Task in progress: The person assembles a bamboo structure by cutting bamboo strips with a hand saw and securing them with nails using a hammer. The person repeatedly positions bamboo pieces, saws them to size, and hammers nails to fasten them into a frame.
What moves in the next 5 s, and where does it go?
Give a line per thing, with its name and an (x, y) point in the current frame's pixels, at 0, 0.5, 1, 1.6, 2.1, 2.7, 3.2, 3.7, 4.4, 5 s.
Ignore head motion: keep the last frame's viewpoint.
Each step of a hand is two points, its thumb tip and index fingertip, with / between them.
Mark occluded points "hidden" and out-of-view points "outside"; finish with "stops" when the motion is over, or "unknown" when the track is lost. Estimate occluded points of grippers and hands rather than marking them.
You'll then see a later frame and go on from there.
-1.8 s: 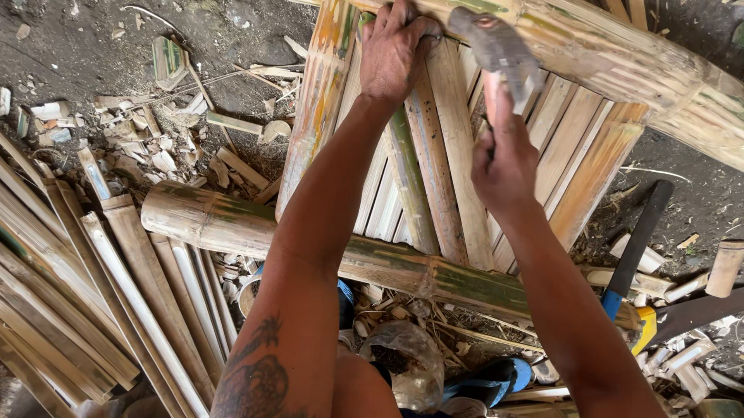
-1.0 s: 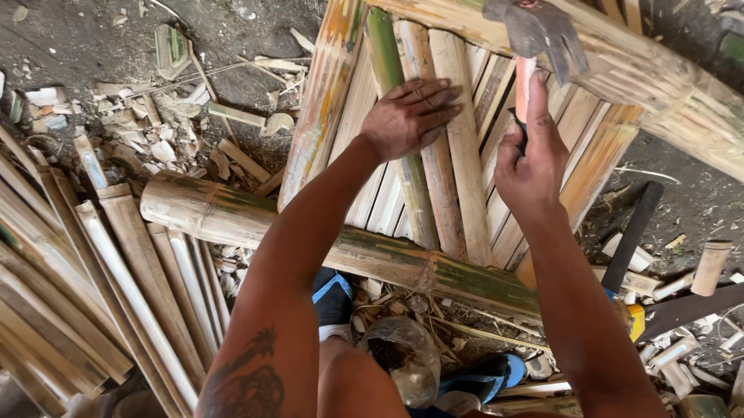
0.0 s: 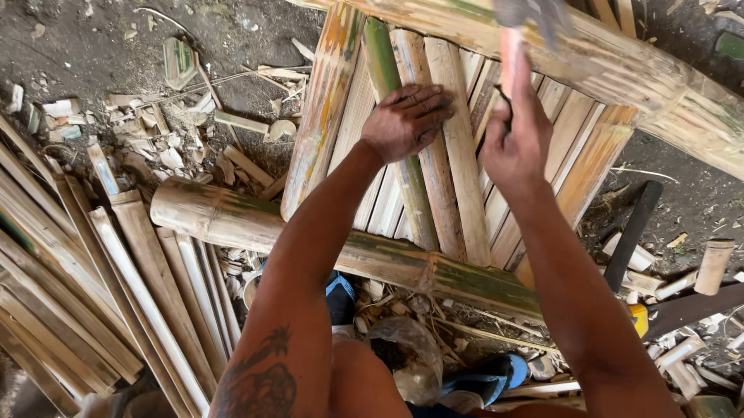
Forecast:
claw hammer with orange and black handle: (514, 58) (472, 196) (387, 230) (382, 264) (393, 231) stops
dark green bamboo strip: hidden hidden hidden hidden hidden hidden hidden hidden outside (124, 390)
left hand: (438, 129)/(452, 112) (412, 146)/(423, 131) (274, 328)/(277, 312) (225, 382)/(225, 363) outside/(117, 406) (192, 382)/(181, 357) (185, 369)/(181, 348) (202, 365)/(204, 354) (175, 403)/(185, 401) outside
right hand: (495, 98)/(511, 54) (465, 224)/(467, 226) (362, 325)/(366, 307) outside (345, 399)/(337, 365) (373, 393)/(363, 358) (370, 391)/(359, 358) (381, 392)/(374, 356) (366, 416)/(352, 390) outside

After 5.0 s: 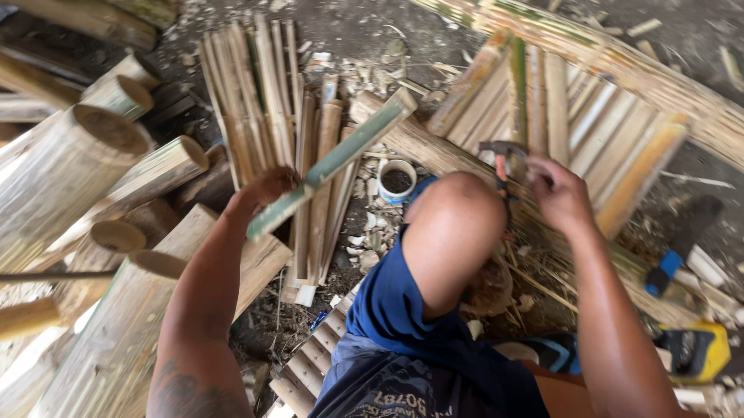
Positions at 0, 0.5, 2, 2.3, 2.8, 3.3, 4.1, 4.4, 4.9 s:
dark green bamboo strip: (330, 165) (603, 95) (641, 288) (629, 305) (632, 304) (617, 303) (627, 148) (615, 151) (619, 154)
machete with blue handle: (682, 246) (682, 246) (742, 300) outside (742, 306) (703, 299) (638, 195) (625, 190) (624, 191)
left hand: (297, 186)/(302, 181) (603, 63)/(626, 54) (629, 291)/(635, 280) (611, 310)/(611, 300) (611, 310)/(612, 301) (598, 309)/(594, 300) (627, 142)/(646, 113) (597, 178)/(636, 168) (601, 183)/(633, 173)
right hand: (530, 176)/(527, 157) (598, 201)/(624, 177) (719, 325)/(729, 331) (742, 358)/outside (720, 350)/(734, 353) (685, 335)/(699, 341) (626, 224)/(635, 224) (621, 221)/(631, 220) (626, 216)/(639, 215)

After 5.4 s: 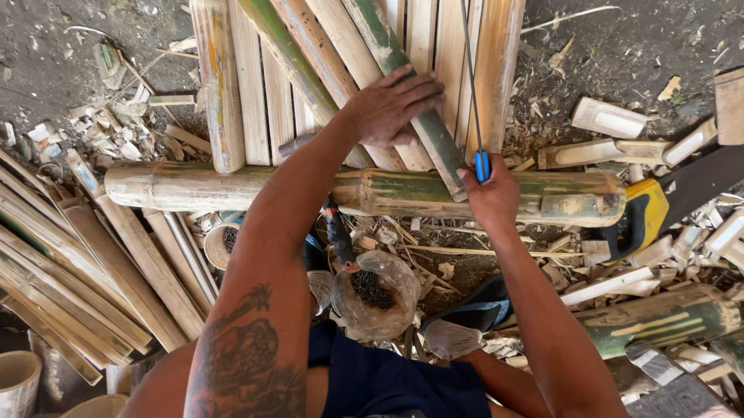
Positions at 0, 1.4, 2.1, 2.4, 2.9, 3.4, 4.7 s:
dark green bamboo strip: (413, 93) (420, 106) (422, 99) (423, 101) (424, 90) (542, 193) (517, 265)
machete with blue handle: (474, 99) (548, 204) (530, 196) (528, 195) (614, 198) (662, 196) outside
left hand: (420, 146)/(443, 100) (426, 148)/(449, 111) (425, 148)/(449, 111) (426, 147)/(450, 111) (425, 140)/(452, 104) (521, 221)/(537, 174) (518, 282)/(519, 247)
right hand: (462, 172)/(478, 160) (600, 221)/(602, 219) (586, 213)/(587, 208) (579, 209)/(579, 203) (675, 229)/(646, 201) (615, 270)/(637, 267) (686, 328)/(712, 320)

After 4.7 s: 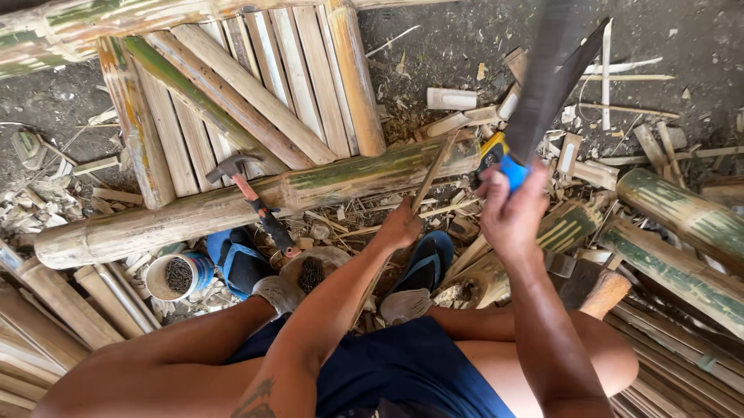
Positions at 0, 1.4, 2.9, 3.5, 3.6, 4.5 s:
dark green bamboo strip: (413, 209) (410, 209) (266, 84) (279, 84) (278, 82) (356, 129)
machete with blue handle: (537, 99) (481, 74) (397, 98) (366, 68) (368, 70) (498, 98)
left hand: (417, 220)/(411, 196) (418, 214)/(411, 191) (294, 117)/(316, 104) (285, 105)/(304, 93) (284, 104)/(303, 93) (402, 139)/(404, 134)
right hand: (495, 175)/(509, 165) (487, 150)/(500, 145) (397, 166)/(408, 158) (356, 138)/(360, 136) (358, 139)/(363, 138) (481, 154)/(500, 138)

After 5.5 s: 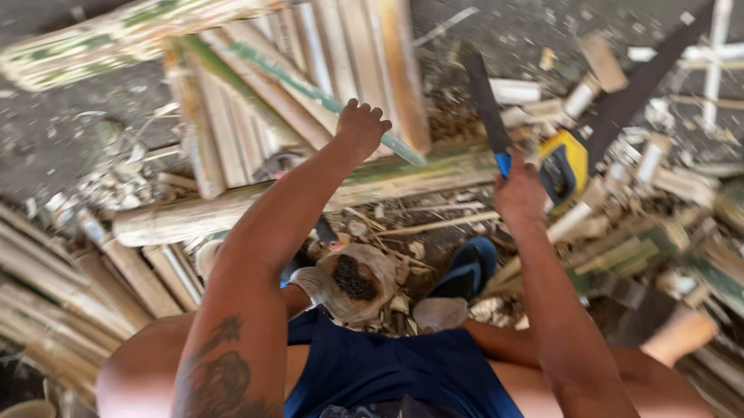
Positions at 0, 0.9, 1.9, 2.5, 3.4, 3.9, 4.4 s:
claw hammer with orange and black handle: (316, 221) (316, 221) (316, 221) (316, 221) (316, 221) (286, 225) (283, 226)
left hand: (374, 136)/(385, 128) (321, 105)/(297, 59) (322, 95)/(296, 53) (317, 95)/(300, 58) (239, 129)/(228, 89) (234, 287)/(237, 281) (237, 286)/(239, 281)
right hand: (499, 176)/(514, 149) (369, 158)/(382, 135) (367, 150)/(381, 131) (367, 149)/(378, 130) (320, 207)/(319, 188) (281, 248)/(287, 221) (292, 255)/(292, 233)

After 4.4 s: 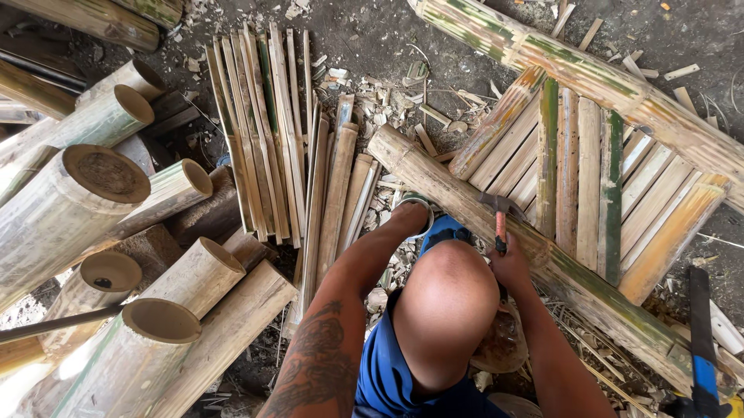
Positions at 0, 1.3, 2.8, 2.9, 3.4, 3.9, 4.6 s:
claw hammer with orange and black handle: (501, 228) (642, 336) (679, 303) (689, 305) (683, 297) (672, 304) (666, 312)
dark green bamboo strip: (611, 195) (611, 195) (648, 193) (647, 195) (655, 194) (660, 190) (669, 192)
left hand: (418, 219)/(419, 217) (578, 232)/(586, 228) (635, 275)/(634, 271) (637, 274)/(636, 269) (638, 274)/(663, 246) (623, 262)/(662, 250) (610, 262)/(661, 249)
right hand: (489, 251)/(500, 238) (629, 341)/(650, 336) (664, 324)/(704, 293) (668, 323)/(714, 292) (671, 318)/(704, 285) (659, 324)/(693, 290) (646, 325)/(685, 303)

